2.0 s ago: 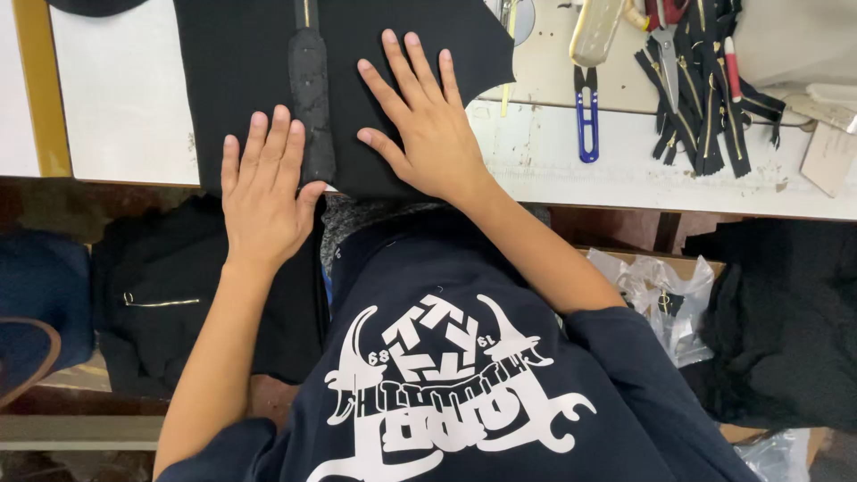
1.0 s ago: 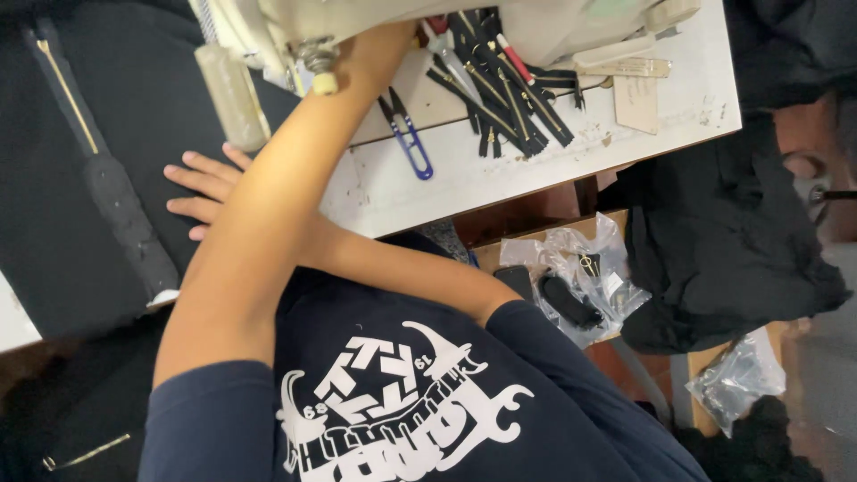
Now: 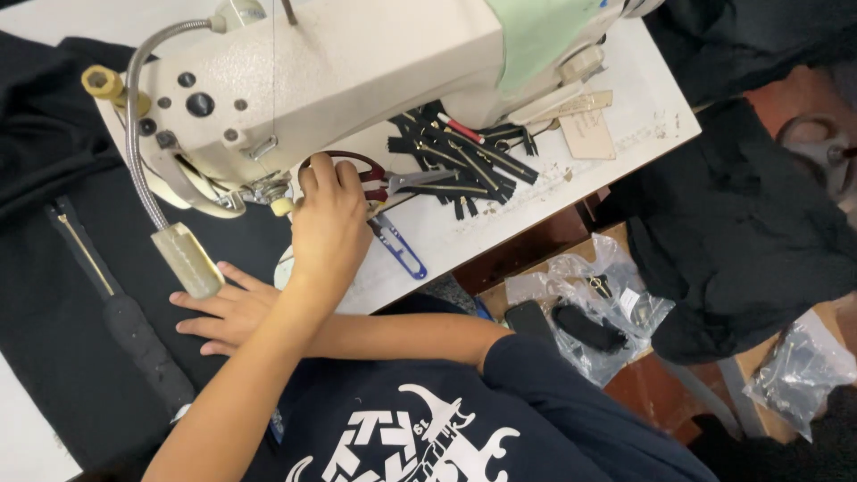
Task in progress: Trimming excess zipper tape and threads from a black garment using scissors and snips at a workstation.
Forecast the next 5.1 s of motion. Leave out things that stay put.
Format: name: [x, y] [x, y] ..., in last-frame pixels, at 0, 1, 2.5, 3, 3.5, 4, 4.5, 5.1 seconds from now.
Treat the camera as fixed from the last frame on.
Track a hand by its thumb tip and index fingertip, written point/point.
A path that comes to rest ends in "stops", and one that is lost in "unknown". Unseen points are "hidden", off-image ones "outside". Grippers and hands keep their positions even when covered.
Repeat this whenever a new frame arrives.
black garment with zipper: [120, 308] [120, 308] [138, 351] [134, 352] [130, 351] [127, 346] [128, 342] [134, 338]
large scissors with red and yellow handles: [382, 182] [143, 453] [240, 464] [234, 439] [228, 439] [227, 433] [221, 438] [223, 431]
left hand: [338, 196]/[341, 190] [192, 437]/[181, 452] outside/[234, 481] [242, 462]/[230, 453] [233, 459]/[227, 452] [231, 453]/[226, 432] [223, 458]/[216, 434] [224, 453]/[217, 438]
right hand: [284, 281]/[277, 271] [191, 401]/[160, 394] [143, 423]/[115, 395] [150, 423]/[112, 399] [152, 427]/[102, 396] [143, 415]/[103, 383] [136, 397]/[102, 365] [145, 393]/[112, 362]

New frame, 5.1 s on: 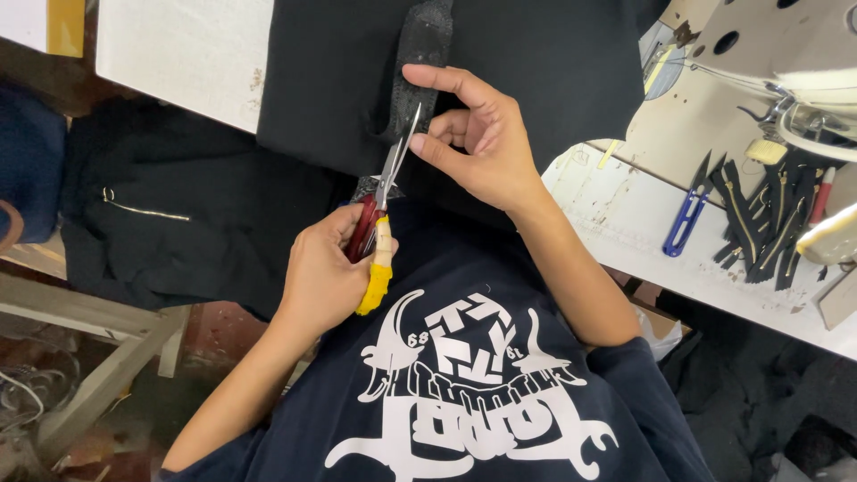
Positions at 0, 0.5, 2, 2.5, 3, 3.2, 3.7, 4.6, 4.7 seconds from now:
black garment with zipper: [431, 64] [429, 71] [438, 56] [432, 51] [437, 47] [439, 47] [438, 47] [466, 42] [474, 32]
large scissors with red and yellow handles: [379, 212] [381, 207] [393, 189] [387, 189] [388, 183] [388, 181] [387, 175] [751, 214] [742, 157]
left hand: [394, 246]/[387, 222] [397, 242]/[394, 210] [411, 227]/[400, 213] [403, 228]/[403, 206] [404, 222]/[404, 199] [404, 219]/[406, 202] [405, 218]/[406, 191] [712, 247]/[705, 188] [665, 164]/[673, 149]
right hand: [408, 139]/[410, 74] [406, 141]/[424, 52] [414, 126]/[426, 44] [411, 123]/[439, 17] [412, 125]/[447, 10] [411, 124]/[446, 9] [409, 129]/[437, 11] [415, 119]/[411, 78] [420, 116]/[413, 78]

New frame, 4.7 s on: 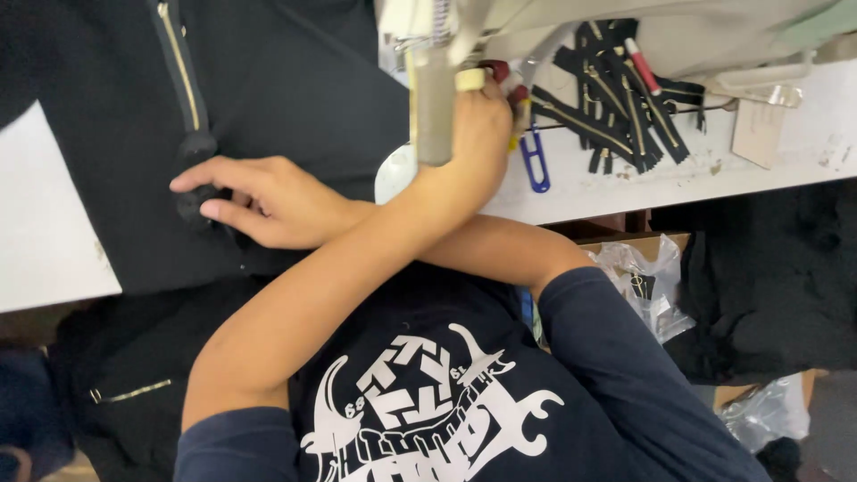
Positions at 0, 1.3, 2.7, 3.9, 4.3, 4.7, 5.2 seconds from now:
black garment with zipper: [208, 127] [191, 150] [215, 125] [272, 90] stops
blue thread snips: [533, 154] [162, 229] [129, 231] [237, 129] [302, 186] [314, 174] [313, 182]
left hand: [476, 123]/[477, 107] [116, 261]/[152, 225] [105, 207]/[129, 177] [272, 121]/[275, 137] [321, 192]/[287, 169] [333, 175]/[305, 170] [335, 181]/[306, 173]
right hand: [209, 209]/[179, 187] [213, 197]/[206, 158] [262, 125]/[182, 117] [329, 90]/[335, 76] [332, 93]/[336, 86] stops

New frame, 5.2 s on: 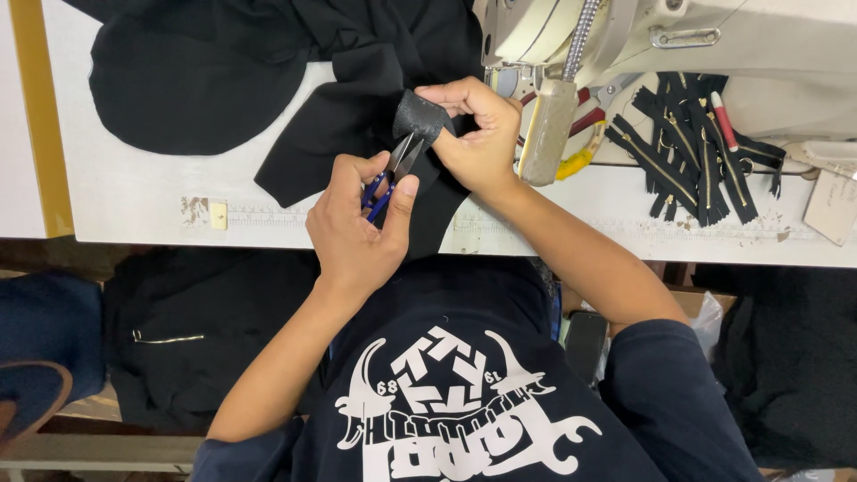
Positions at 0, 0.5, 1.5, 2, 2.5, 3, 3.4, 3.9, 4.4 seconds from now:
blue thread snips: [388, 178] [360, 152] [381, 186] [380, 183] stops
left hand: [412, 181]/[384, 169] [398, 150]/[383, 126] [401, 188]/[377, 173] [402, 181]/[379, 167] [408, 172]/[387, 159] [401, 169]/[387, 165] [400, 169]/[388, 165] [402, 172]/[388, 163] [405, 167]/[394, 166]
right hand: [418, 105]/[422, 94] [414, 106]/[422, 94] [407, 113]/[417, 102] [407, 114]/[417, 101] [413, 119]/[411, 110] [407, 116]/[415, 108] [410, 114]/[412, 107] [412, 114]/[412, 108] [418, 109]/[419, 102]

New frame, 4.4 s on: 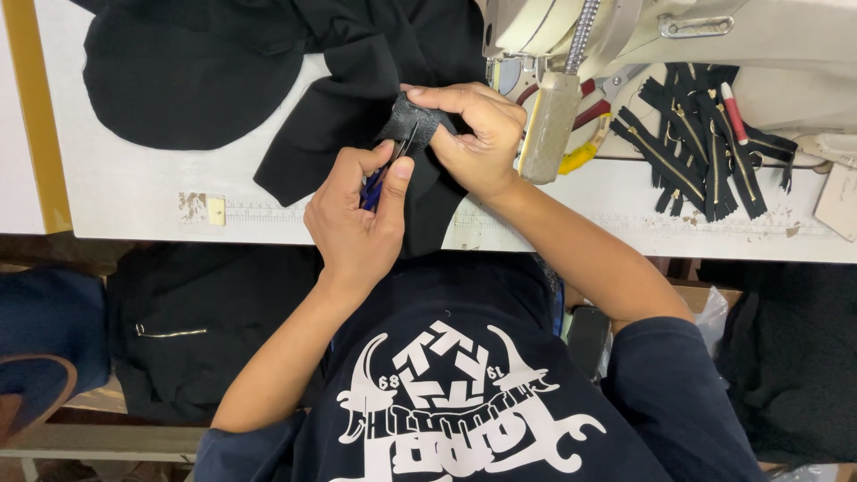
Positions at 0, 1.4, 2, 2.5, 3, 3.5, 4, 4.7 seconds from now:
black garment with zipper: [364, 83] [370, 84] [372, 85] [383, 86] stops
blue thread snips: [380, 174] [382, 170] [359, 117] [342, 94] [327, 134] [375, 168] [377, 163] [378, 161]
left hand: [403, 162]/[392, 161] [401, 156]/[397, 161] [388, 115]/[380, 129] [372, 87]/[383, 133] [350, 136]/[309, 103] [389, 165]/[376, 154] [394, 155]/[380, 150] [393, 153]/[384, 146]
right hand: [416, 102]/[417, 95] [421, 102]/[415, 88] [412, 98]/[414, 80] [391, 137]/[403, 97] [413, 107]/[400, 89] [422, 102]/[407, 86] [411, 104]/[404, 94] [420, 103]/[403, 95]

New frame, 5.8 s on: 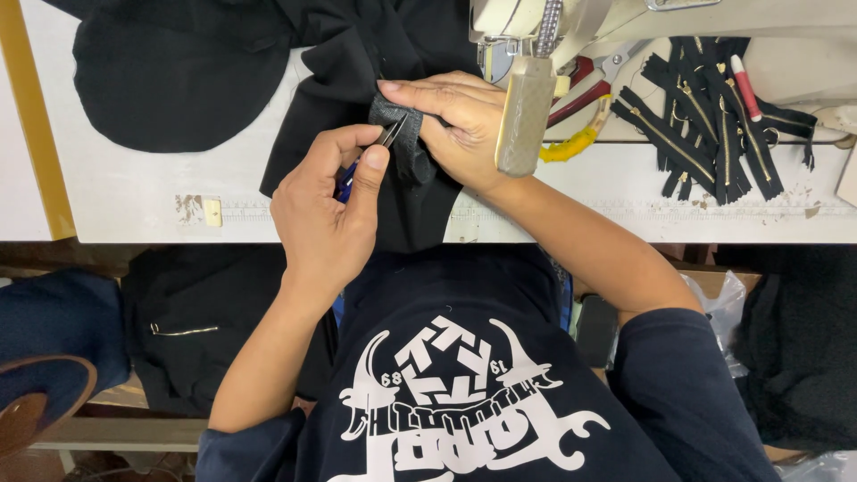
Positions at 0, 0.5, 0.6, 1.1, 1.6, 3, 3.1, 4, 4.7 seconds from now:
black garment with zipper: [362, 80] [361, 80] [361, 79] [363, 79] [362, 80] [362, 86] [359, 90] [338, 134] [336, 140]
blue thread snips: [364, 158] [361, 155] [361, 155] [379, 160] [381, 163] [330, 141] [302, 130] hidden [323, 229]
left hand: [377, 149]/[377, 136] [371, 146]/[378, 134] [372, 146]/[376, 134] [400, 158]/[378, 122] [399, 159]/[382, 127] [350, 129]/[351, 130] [312, 115]/[324, 96] [165, 111]/[182, 72] [308, 231]/[328, 220]
right hand: [413, 94]/[388, 91] [413, 97]/[389, 91] [411, 100]/[389, 89] [400, 100]/[399, 78] [397, 102]/[398, 84] [383, 117]/[378, 97] [383, 131]/[366, 81] [393, 106]/[412, 45] [367, 191]/[387, 203]

